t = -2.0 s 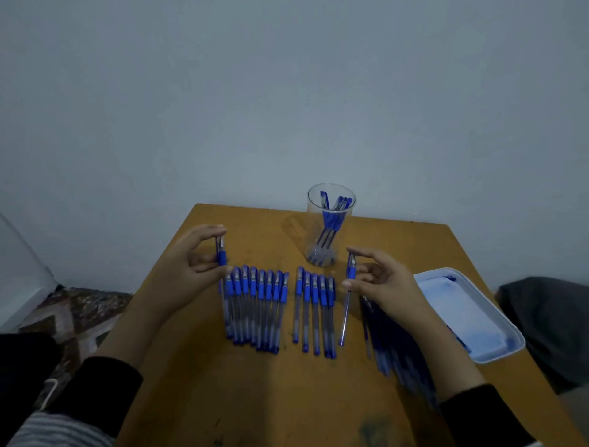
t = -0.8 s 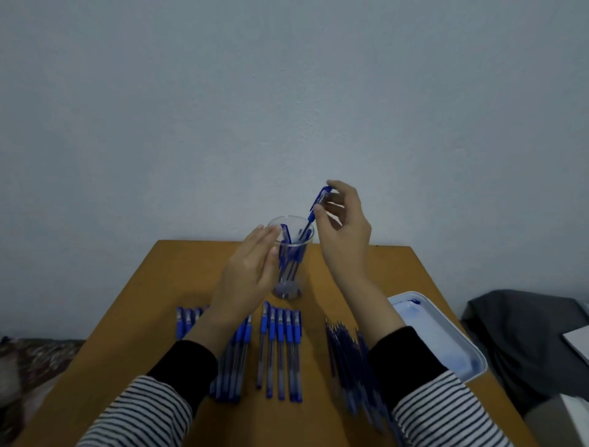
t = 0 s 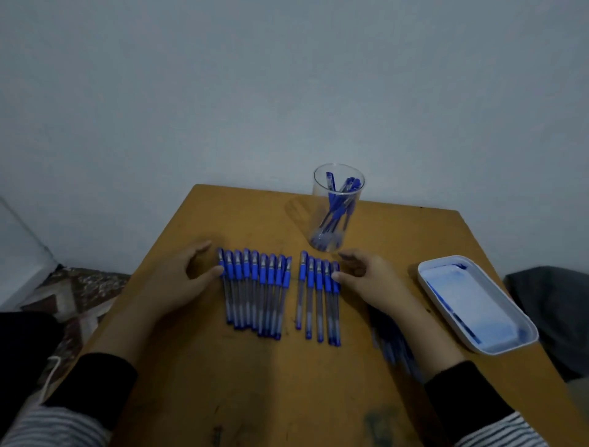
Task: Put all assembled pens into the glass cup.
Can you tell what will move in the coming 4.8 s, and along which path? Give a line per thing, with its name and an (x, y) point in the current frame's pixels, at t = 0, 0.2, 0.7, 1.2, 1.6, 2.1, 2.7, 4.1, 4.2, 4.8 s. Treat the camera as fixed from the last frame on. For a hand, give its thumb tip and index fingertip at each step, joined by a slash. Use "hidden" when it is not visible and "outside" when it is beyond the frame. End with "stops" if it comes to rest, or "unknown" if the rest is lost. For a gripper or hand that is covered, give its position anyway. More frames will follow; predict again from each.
blue capped pen: (225, 287) (225, 287) (225, 287) (230, 273) (290, 206) (359, 124) hidden hidden hidden hidden
blue capped pen: (337, 304) (337, 304) (337, 304) (343, 292) (370, 243) (406, 151) (351, 201) hidden hidden hidden
blue capped pen: (233, 289) (233, 289) (233, 289) (233, 289) (233, 289) (233, 289) hidden (231, 282) (233, 280) (349, 101)
blue capped pen: (329, 302) (329, 302) (329, 302) (329, 302) (329, 302) (329, 302) (329, 302) (331, 293) (332, 289) (382, 191)
left hand: (224, 265)/(211, 238) (238, 285)/(221, 244) (237, 292)/(223, 241) (238, 261)/(237, 222) (284, 207)/(289, 156) (337, 127)/(342, 89) (307, 197)/(311, 174) (242, 285)/(234, 233) (241, 274)/(236, 228) (322, 117)/(312, 62)
right hand: (331, 272)/(336, 251) (328, 283)/(332, 252) (329, 290)/(327, 258) (336, 278)/(337, 240) (372, 221)/(378, 187) (432, 136)/(457, 118) (356, 176)/(354, 162) (325, 279)/(326, 243) (325, 278)/(328, 240) (405, 166)/(416, 139)

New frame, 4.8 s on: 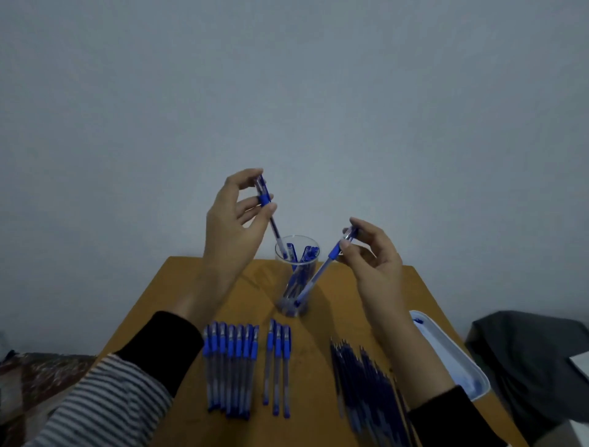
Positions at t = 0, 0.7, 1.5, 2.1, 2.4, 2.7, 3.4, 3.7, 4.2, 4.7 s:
blue capped pen: (326, 265) (322, 226) hidden hidden hidden hidden hidden hidden hidden hidden
blue capped pen: (208, 368) (208, 368) (208, 368) (208, 368) (205, 366) (203, 362) (265, 227) (293, 266) hidden hidden
blue capped pen: (286, 371) (286, 371) (286, 371) (286, 371) (287, 370) (289, 361) (325, 270) (345, 225) (300, 277) hidden
left hand: (272, 206)/(259, 170) (284, 261)/(289, 246) (234, 314)/(235, 288) (213, 362)/(206, 316) (224, 365)/(212, 315) (216, 363)/(204, 305) (267, 216)/(252, 177) (291, 240)/(294, 234) (232, 286)/(238, 271) (225, 350)/(215, 311)
right hand: (345, 241)/(351, 219) (337, 212)/(349, 194) (318, 290)/(315, 276) (276, 351)/(279, 315) (276, 351)/(278, 320) (284, 342)/(287, 309) (349, 246)/(356, 229) (368, 212)/(382, 200) (309, 247)/(308, 241) (278, 328)/(278, 312)

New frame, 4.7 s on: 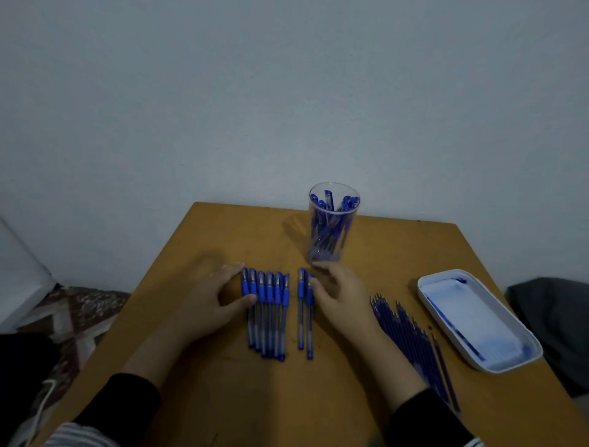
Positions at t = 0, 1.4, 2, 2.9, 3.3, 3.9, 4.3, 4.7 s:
blue capped pen: (248, 308) (259, 267) (329, 188) hidden hidden hidden hidden hidden
blue capped pen: (310, 315) (331, 287) (397, 164) hidden hidden hidden hidden hidden
blue capped pen: (255, 310) (255, 310) (255, 310) (255, 310) (255, 310) (256, 313) (257, 281) (310, 172)
blue capped pen: (301, 309) (301, 309) (301, 309) (301, 309) (301, 309) (303, 312) (315, 292) (363, 221)
left hand: (256, 296)/(244, 258) (266, 259)/(266, 217) (320, 166)/(318, 151) (264, 271)/(260, 251) (258, 295)/(249, 261) (267, 310)/(258, 262) (265, 272)/(261, 237) (312, 161)/(298, 108)
right hand: (311, 278)/(310, 262) (331, 265)/(339, 235) (416, 152)/(441, 132) (308, 266)/(310, 248) (292, 289)/(297, 261) (291, 299)/(294, 265) (307, 285)/(313, 240) (356, 208)/(366, 176)

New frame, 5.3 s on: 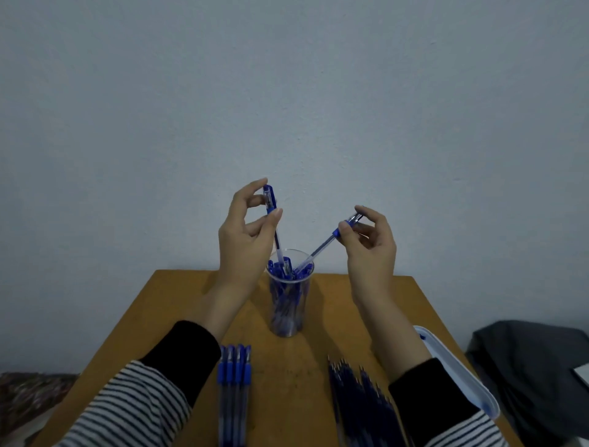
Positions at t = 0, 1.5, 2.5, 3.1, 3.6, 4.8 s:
blue capped pen: (222, 396) (221, 398) (204, 376) (264, 231) (282, 284) hidden
blue capped pen: (246, 396) (246, 396) (251, 382) (333, 243) (302, 263) hidden
left hand: (277, 211)/(262, 181) (233, 377)/(226, 333) (220, 361)/(213, 314) (268, 208)/(258, 175) (276, 259)/(282, 253) (237, 389)/(234, 332)
right hand: (345, 222)/(357, 206) (244, 361)/(249, 333) (245, 374)/(250, 323) (351, 228)/(372, 205) (313, 241)/(313, 224) (238, 369)/(243, 333)

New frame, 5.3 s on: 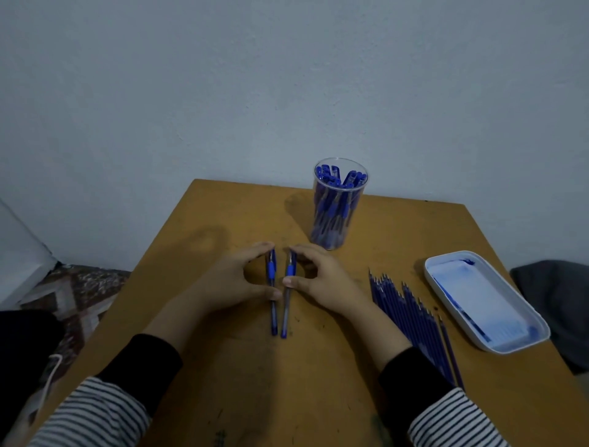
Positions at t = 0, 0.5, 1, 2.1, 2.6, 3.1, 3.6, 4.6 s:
clear glass cup: (336, 204) (336, 204) (336, 204) (336, 204) (336, 204) (336, 203) (339, 232) (342, 276)
blue capped pen: (272, 291) (283, 244) (361, 107) hidden hidden hidden hidden hidden
blue capped pen: (287, 294) (326, 252) (413, 138) (347, 193) hidden hidden hidden hidden
left hand: (280, 294)/(274, 239) (287, 222)/(288, 186) (351, 92)/(353, 33) (329, 176)/(332, 159) (293, 254)/(276, 229) (293, 268)/(276, 239) (290, 292)/(273, 266) (289, 301)/(274, 270)
right hand: (281, 278)/(288, 243) (322, 240)/(337, 193) (438, 114)/(472, 82) (360, 180)/(353, 171) (326, 211)/(372, 170) (324, 209)/(370, 170) (327, 242)/(380, 190) (327, 293)/(386, 231)

